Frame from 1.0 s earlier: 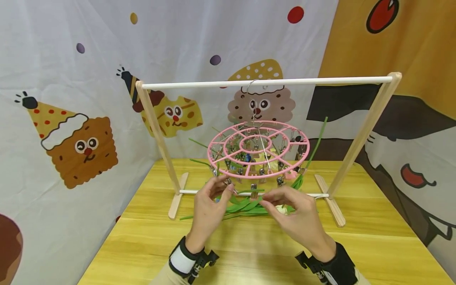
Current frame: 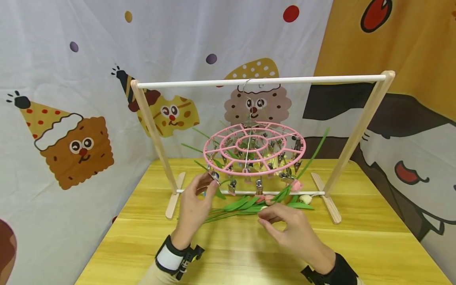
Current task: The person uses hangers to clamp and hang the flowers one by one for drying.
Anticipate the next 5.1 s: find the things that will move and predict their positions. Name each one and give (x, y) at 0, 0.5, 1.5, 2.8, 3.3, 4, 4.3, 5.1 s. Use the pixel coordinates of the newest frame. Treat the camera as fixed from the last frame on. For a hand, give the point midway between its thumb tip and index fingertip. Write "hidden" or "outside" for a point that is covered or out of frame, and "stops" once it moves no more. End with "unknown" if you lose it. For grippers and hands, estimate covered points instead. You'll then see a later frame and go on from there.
light blue tulip: (215, 184) (238, 196) stops
white tulip: (237, 211) (237, 211) (237, 211) (240, 214) (235, 212) (240, 208) (249, 202) (271, 199)
left hand: (217, 180) (209, 194) (224, 220) (227, 223) (226, 220) (216, 194) (233, 206) (264, 198)
right hand: (262, 222) (237, 228) (240, 222) (249, 221) (243, 217) (246, 210) (256, 205) (278, 196)

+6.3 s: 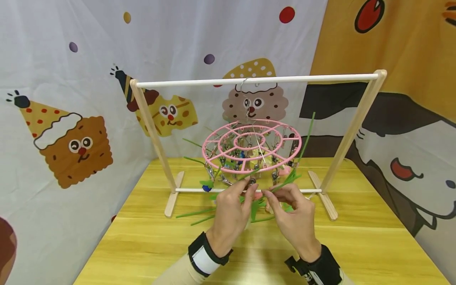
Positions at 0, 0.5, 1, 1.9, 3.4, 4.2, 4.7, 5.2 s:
white tulip: (261, 194) (259, 188) (255, 188) (251, 186) (222, 182) stops
white tulip: (271, 218) (271, 218) (271, 218) (271, 218) (271, 218) (271, 218) (275, 213) (282, 221)
left hand: (259, 184) (255, 183) (245, 182) (246, 182) (236, 180) (219, 188) (212, 202) (229, 218)
right hand: (271, 195) (272, 192) (269, 192) (265, 190) (273, 200) (278, 210) (278, 220) (279, 226)

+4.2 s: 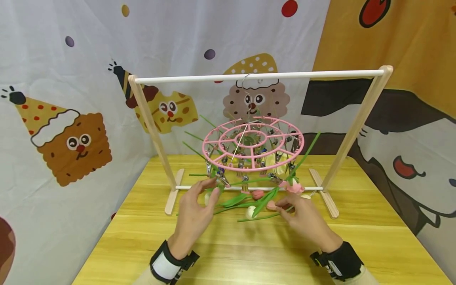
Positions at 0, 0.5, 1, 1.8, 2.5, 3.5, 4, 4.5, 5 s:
white tulip: (274, 215) (277, 215) (282, 223) (272, 226) (269, 222) (275, 208) (279, 200) (273, 196) (267, 193)
left hand: (220, 186) (213, 200) (229, 217) (243, 224) (244, 212) (264, 201) (266, 195) (264, 187) (262, 184)
right hand: (279, 209) (279, 218) (280, 225) (276, 227) (270, 223) (278, 206) (286, 193) (284, 188) (280, 188)

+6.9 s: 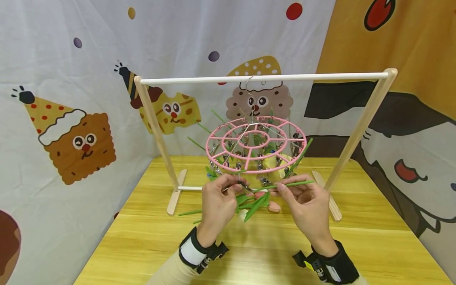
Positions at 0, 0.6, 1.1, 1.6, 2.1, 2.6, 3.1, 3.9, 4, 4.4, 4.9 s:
white tulip: (264, 188) (264, 190) (246, 195) stops
pale pink tulip: (243, 207) (243, 207) (243, 207) (243, 207) (240, 213) (248, 226) (256, 223) hidden hidden hidden hidden
left hand: (241, 186) (248, 181) (242, 181) (230, 188) (216, 199) (227, 224) (228, 221) (242, 215) (246, 215) (250, 200) (255, 185)
right hand: (285, 187) (283, 189) (281, 203) (261, 214) (255, 212) (259, 224) (270, 224) (262, 217) (262, 216) (272, 213) (285, 207)

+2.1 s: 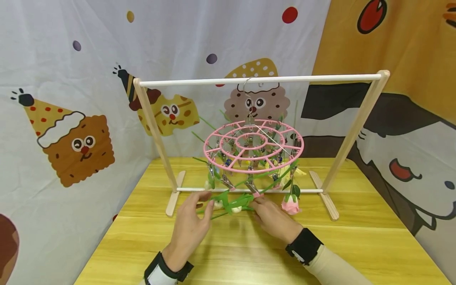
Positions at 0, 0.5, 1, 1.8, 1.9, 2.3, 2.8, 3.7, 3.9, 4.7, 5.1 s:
pale pink tulip: (239, 210) (247, 223) (254, 218) (260, 215) (261, 213) (274, 207) (292, 201) (292, 200) (290, 199) (281, 198) (272, 196)
left hand: (215, 200) (226, 224) (227, 221) (241, 215) (245, 214) (249, 199) (253, 184) (233, 173) (228, 169) (228, 199) (251, 190)
right hand: (254, 212) (258, 223) (269, 223) (260, 216) (260, 215) (270, 212) (283, 205) (294, 199) (295, 200) (286, 197) (279, 195)

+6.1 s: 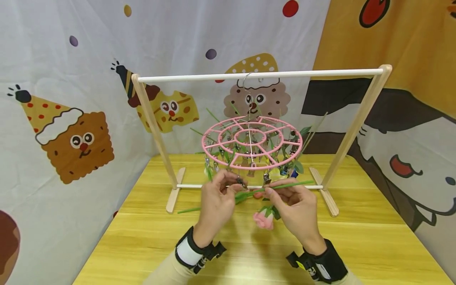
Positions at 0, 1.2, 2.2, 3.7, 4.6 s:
pale pink tulip: (260, 190) (253, 191) (218, 181) stops
coral pink tulip: (237, 199) (237, 199) (237, 199) (223, 220) (231, 220)
left hand: (241, 184) (245, 181) (214, 191) (204, 221) (212, 209)
right hand: (270, 191) (266, 193) (265, 206) (232, 224) (238, 225)

